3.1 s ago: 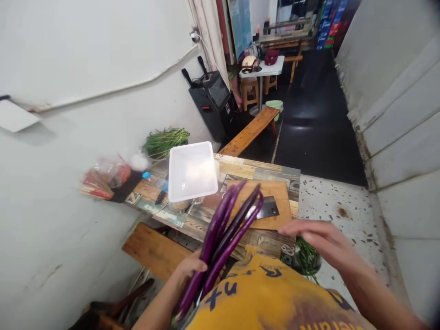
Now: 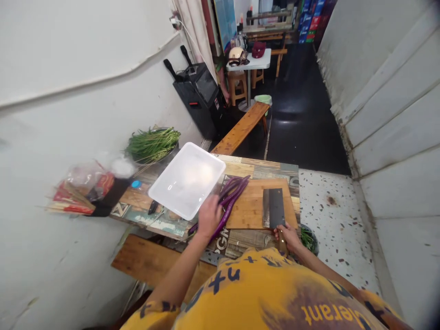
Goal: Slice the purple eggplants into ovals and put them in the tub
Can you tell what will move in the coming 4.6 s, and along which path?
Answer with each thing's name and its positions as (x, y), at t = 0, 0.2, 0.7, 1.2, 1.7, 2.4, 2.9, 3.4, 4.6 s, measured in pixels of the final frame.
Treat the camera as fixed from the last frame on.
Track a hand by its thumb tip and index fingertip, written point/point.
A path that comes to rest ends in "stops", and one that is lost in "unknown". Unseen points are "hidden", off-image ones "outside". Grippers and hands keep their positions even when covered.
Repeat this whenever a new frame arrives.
steel cleaver: (274, 210) (278, 210) (281, 211) (291, 209) (286, 210) (287, 215) (288, 215) (279, 208) (281, 211)
bunch of long purple eggplants: (225, 202) (221, 205) (213, 198) (209, 196) stops
long purple eggplant: (228, 211) (225, 209) (214, 202) (232, 212) (235, 213) (233, 215) (232, 215) (236, 212) (235, 212)
left hand: (216, 208)/(212, 197) (230, 216)/(232, 203) (215, 205)/(213, 201) (237, 214)/(244, 205) (272, 212)/(274, 210) (266, 218)/(268, 218) (266, 220)/(268, 216) (269, 217)/(273, 214) (269, 215)/(268, 217)
right hand: (276, 226)/(279, 227) (281, 226)/(283, 227) (286, 228)/(288, 230) (302, 224)/(301, 227) (304, 225)/(301, 223) (316, 234)/(309, 233) (317, 233)/(310, 233) (300, 225)/(297, 225) (307, 231)/(301, 230)

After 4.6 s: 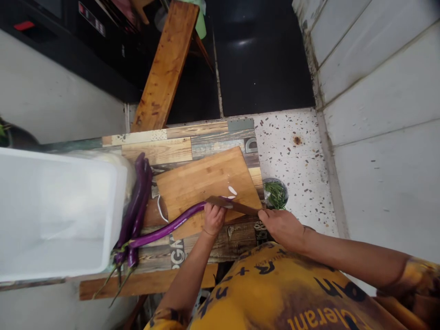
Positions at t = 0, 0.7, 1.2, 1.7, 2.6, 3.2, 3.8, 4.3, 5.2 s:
steel cleaver: (234, 205) (220, 192) (231, 205) (230, 206) (224, 207) (220, 207) (217, 196) (222, 209) (226, 211)
long purple eggplant: (175, 224) (174, 225) (172, 226) (171, 226) (168, 227) (165, 230) (163, 231) (163, 231) (170, 225)
left hand: (224, 207)/(225, 209) (222, 209)/(226, 205) (215, 210)/(218, 207) (214, 211)/(218, 206) (214, 211)/(218, 207) (207, 213)/(211, 207) (207, 212)/(211, 206) stops
right hand: (270, 221)/(264, 220) (249, 207)/(247, 207) (267, 216)/(261, 217) (263, 216)/(258, 218) unknown

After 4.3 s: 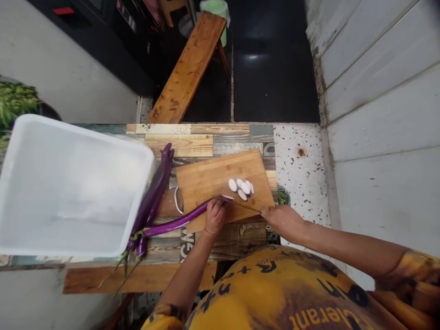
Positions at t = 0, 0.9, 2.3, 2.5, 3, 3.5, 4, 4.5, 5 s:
steel cleaver: (241, 205) (246, 207) (229, 191) (236, 206) (232, 201) (235, 205) (236, 206) (224, 194) (241, 204)
long purple eggplant: (182, 221) (189, 215) (189, 217) (188, 217) (188, 217) (186, 218) (185, 217) (186, 217) (193, 212)
right hand: (269, 216)/(264, 216) (280, 225)/(274, 224) (251, 207)/(252, 207) (268, 219)/(264, 220) (258, 212)/(257, 212) (266, 218)/(264, 219) (272, 217)/(266, 217) (245, 204)/(248, 203) (275, 217)/(269, 218)

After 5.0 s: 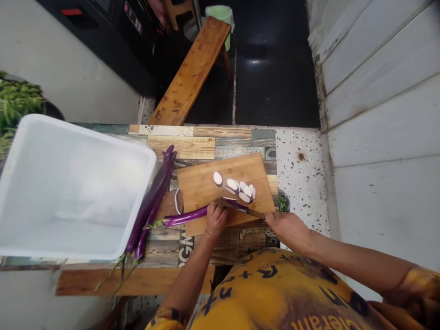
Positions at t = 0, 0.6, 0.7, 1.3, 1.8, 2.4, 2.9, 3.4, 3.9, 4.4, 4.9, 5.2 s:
steel cleaver: (242, 208) (230, 199) (226, 194) (236, 208) (230, 204) (232, 208) (228, 211) (221, 206) (228, 211) (215, 204) (225, 194) (229, 200)
left hand: (225, 210)/(229, 210) (225, 210)/(230, 205) (224, 210)/(229, 204) (218, 213)/(221, 209) (218, 213)/(223, 206) (217, 214)/(223, 208) (213, 217)/(218, 214) (214, 216)/(219, 211) (214, 217)/(218, 213) (213, 216)/(217, 209) (225, 211)/(226, 205) (223, 217)/(228, 209)
right hand: (275, 223)/(270, 223) (259, 211)/(256, 210) (250, 207)/(251, 207) (272, 218)/(265, 220) (261, 215)/(257, 214) (268, 219)/(262, 219) (268, 221)/(261, 224) (253, 216)/(249, 215) (264, 223)/(258, 223) (238, 212)/(241, 211) (247, 205)/(248, 202) (254, 211)/(255, 209)

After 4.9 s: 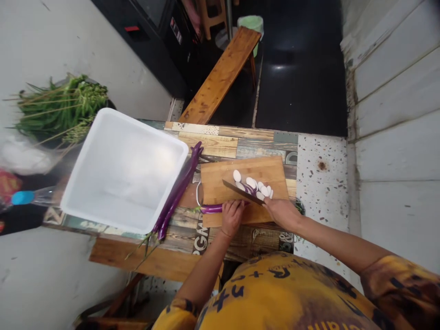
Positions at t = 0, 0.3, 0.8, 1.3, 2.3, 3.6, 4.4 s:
steel cleaver: (243, 192) (247, 199) (256, 211) (256, 214) (249, 212) (244, 216) (239, 196)
left hand: (241, 209)/(243, 203) (239, 214)/(244, 207) (239, 216)/(243, 212) (238, 217)/(242, 216) (235, 218)/(240, 215) (231, 217)/(235, 216) (226, 217)/(230, 208)
right hand: (265, 205)/(265, 203) (271, 212)/(271, 211) (295, 230)/(285, 230) (293, 234)/(285, 233) (283, 229)/(278, 229) (279, 233)/(272, 231) (258, 208)/(261, 204)

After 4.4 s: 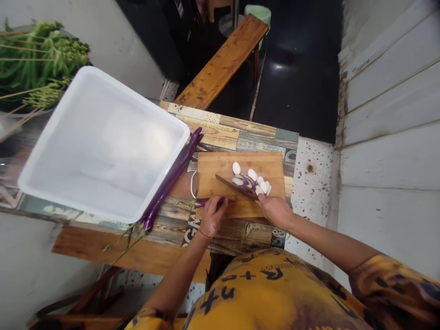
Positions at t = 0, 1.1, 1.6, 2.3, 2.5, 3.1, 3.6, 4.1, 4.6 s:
steel cleaver: (238, 188) (250, 206) (244, 204) (242, 207) (238, 204) (239, 206) (225, 192) (235, 207) (234, 206)
long purple eggplant: (208, 202) (219, 199) (218, 199) (216, 199) (216, 200) (215, 200) (214, 198) (213, 197) (210, 197)
left hand: (223, 208)/(228, 200) (233, 208)/(237, 206) (232, 208)/(237, 206) (225, 208)/(229, 206) (226, 208)/(231, 204) (225, 209)/(229, 208) (224, 209)/(232, 202) (218, 209)/(225, 204) (218, 206)/(220, 201)
right hand: (258, 202)/(260, 198) (281, 222)/(274, 220) (276, 223)/(271, 222) (278, 227)/(270, 224) (268, 219)/(264, 218) (273, 225)/(266, 223) (246, 204)/(249, 206) (261, 223)/(258, 224) (265, 226)/(261, 224)

